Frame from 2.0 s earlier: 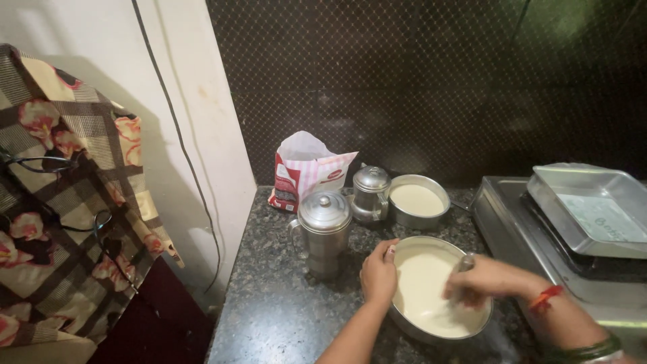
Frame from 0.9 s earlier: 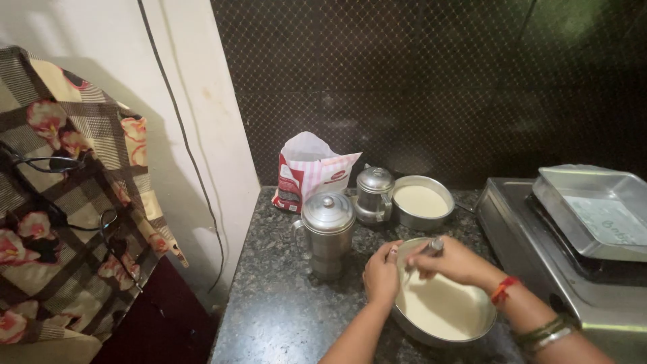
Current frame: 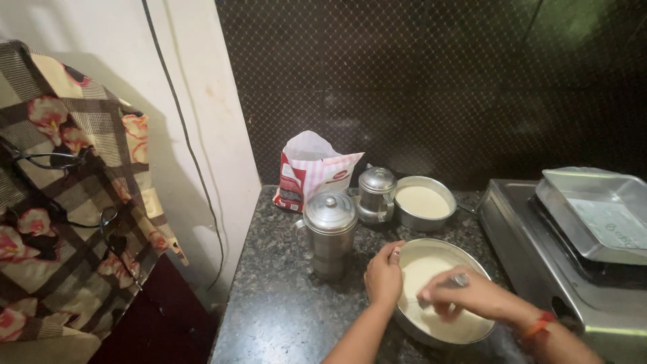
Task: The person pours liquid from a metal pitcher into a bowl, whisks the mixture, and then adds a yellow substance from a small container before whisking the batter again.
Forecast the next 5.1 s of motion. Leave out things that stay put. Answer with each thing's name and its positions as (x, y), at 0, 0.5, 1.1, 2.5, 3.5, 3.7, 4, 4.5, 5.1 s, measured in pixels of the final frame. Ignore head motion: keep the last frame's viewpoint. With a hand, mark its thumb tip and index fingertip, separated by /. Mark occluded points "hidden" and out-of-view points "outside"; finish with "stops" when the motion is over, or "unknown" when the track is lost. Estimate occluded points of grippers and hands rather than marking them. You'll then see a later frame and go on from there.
metal wire whisk: (438, 292) (443, 262) (449, 258) (476, 293) (475, 297) (464, 270) (457, 268) (499, 245) (463, 259)
left hand: (396, 250)/(401, 243) (397, 251)/(402, 243) (395, 250)/(400, 241) (397, 252)/(401, 244) (397, 251)/(402, 243) (398, 251)/(402, 242) (397, 245)/(396, 243) (378, 234)/(378, 230) (370, 240)/(346, 225)
right hand: (428, 287)/(425, 296) (439, 254)/(431, 255) (446, 249)/(440, 255) (469, 281)/(469, 294) (463, 282)/(459, 298) (463, 263)/(455, 269) (474, 258)/(452, 267) (522, 233)/(491, 238) (469, 253)/(455, 250)

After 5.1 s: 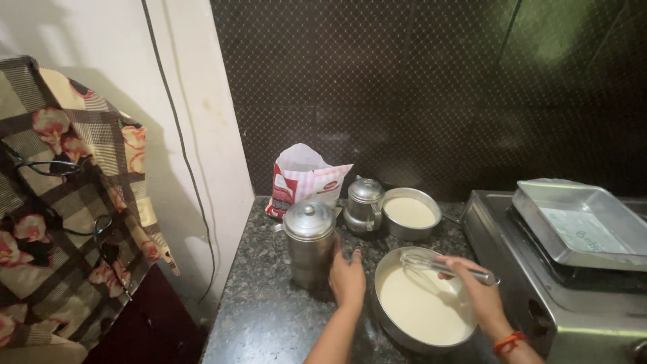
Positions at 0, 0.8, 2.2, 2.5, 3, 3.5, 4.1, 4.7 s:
metal wire whisk: (448, 268) (437, 273) stops
tall lidded steel pitcher: (310, 244) (291, 242) (319, 256) (324, 250) (334, 238) (341, 239) (341, 251) (352, 255)
left hand: (359, 250)/(336, 236) (320, 240)/(316, 240) (343, 232)/(328, 216) (366, 243)/(352, 223) (385, 251)/(375, 225) (391, 252)/(383, 226) (368, 230)/(353, 213) (353, 221)/(340, 214)
right hand: (453, 262)/(440, 259) (436, 266)/(428, 265) (436, 272)/(426, 270) stops

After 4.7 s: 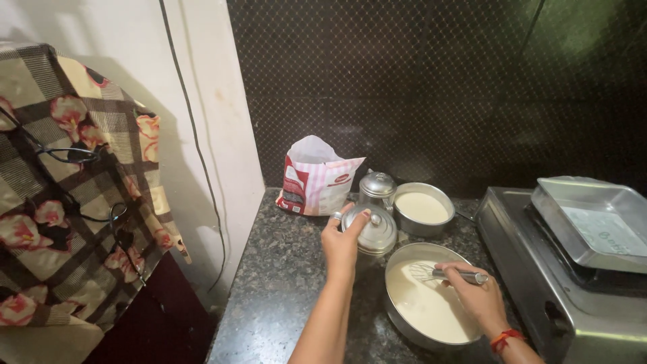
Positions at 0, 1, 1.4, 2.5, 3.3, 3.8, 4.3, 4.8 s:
metal wire whisk: (446, 273) (447, 277) (443, 278) (445, 294) (454, 260) (445, 265) (448, 258) (473, 265)
left hand: (365, 214)/(352, 206) (386, 251)/(333, 259) (395, 261)/(389, 250) (394, 263)/(395, 248) stops
right hand: (450, 271)/(440, 269) (449, 272)/(440, 269) (445, 274)/(436, 273) (436, 282)/(429, 291) (446, 260)/(453, 267) (435, 263)/(438, 270) (442, 257)/(443, 258) (462, 267)/(470, 276)

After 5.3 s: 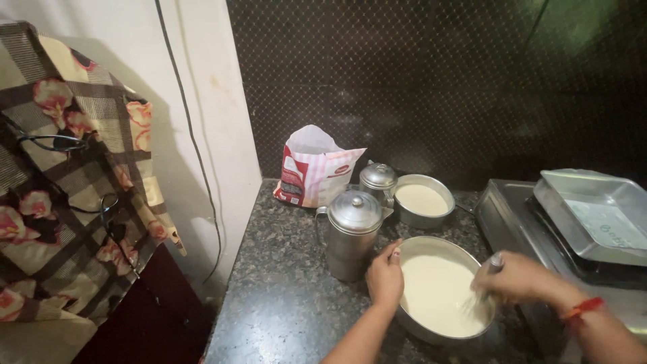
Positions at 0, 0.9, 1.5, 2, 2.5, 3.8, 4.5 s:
metal wire whisk: (481, 288) (439, 261) (456, 287) (436, 288) (438, 253) (455, 264) (451, 260)
right hand: (476, 283)/(480, 289) (431, 263)/(426, 264) (448, 284)/(443, 292) (428, 281)/(423, 293) (437, 241)/(437, 248) (456, 257)/(448, 259) (443, 254)/(442, 256)

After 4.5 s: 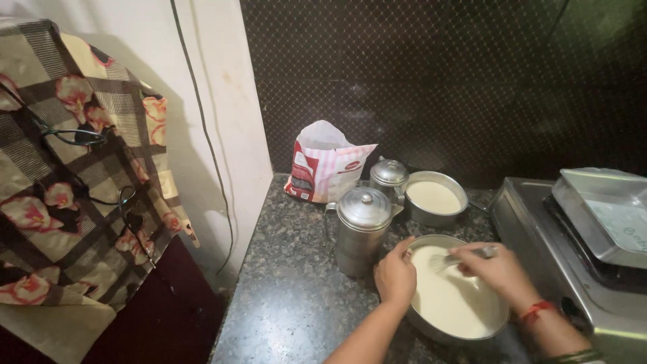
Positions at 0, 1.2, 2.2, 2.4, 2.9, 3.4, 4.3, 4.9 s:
metal wire whisk: (463, 259) (474, 258) (476, 303) (494, 270) (485, 302) (444, 280) (485, 293) (472, 298)
right hand: (456, 252)/(454, 255) (467, 254)/(468, 257) (465, 289)/(465, 299) (487, 263)/(486, 270) (476, 293)/(478, 299) (435, 275)/(430, 284) (471, 288)/(475, 296) (464, 290)/(456, 301)

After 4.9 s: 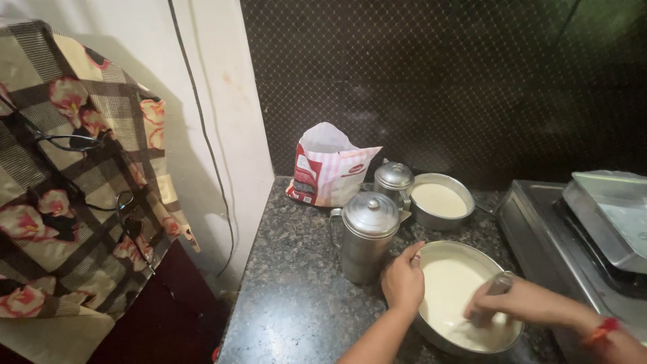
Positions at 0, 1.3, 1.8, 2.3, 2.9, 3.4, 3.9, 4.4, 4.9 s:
metal wire whisk: (483, 307) (509, 293) (486, 308) (473, 299) (480, 300) (462, 292) (456, 285) (464, 280) (495, 259)
left hand: (418, 256)/(422, 243) (418, 259)/(423, 244) (419, 257)/(424, 244) (418, 259)/(421, 245) (417, 259)/(421, 244) (416, 260)/(421, 244) (417, 260)/(422, 244) (418, 259)/(423, 245) (408, 242)/(397, 229)
right hand: (475, 300)/(466, 310) (495, 286)/(499, 295) (478, 299)/(476, 313) (467, 292)/(460, 307) (473, 283)/(466, 298) (455, 280)/(450, 293) (447, 276)/(439, 285) (462, 273)/(449, 277) (513, 251)/(487, 254)

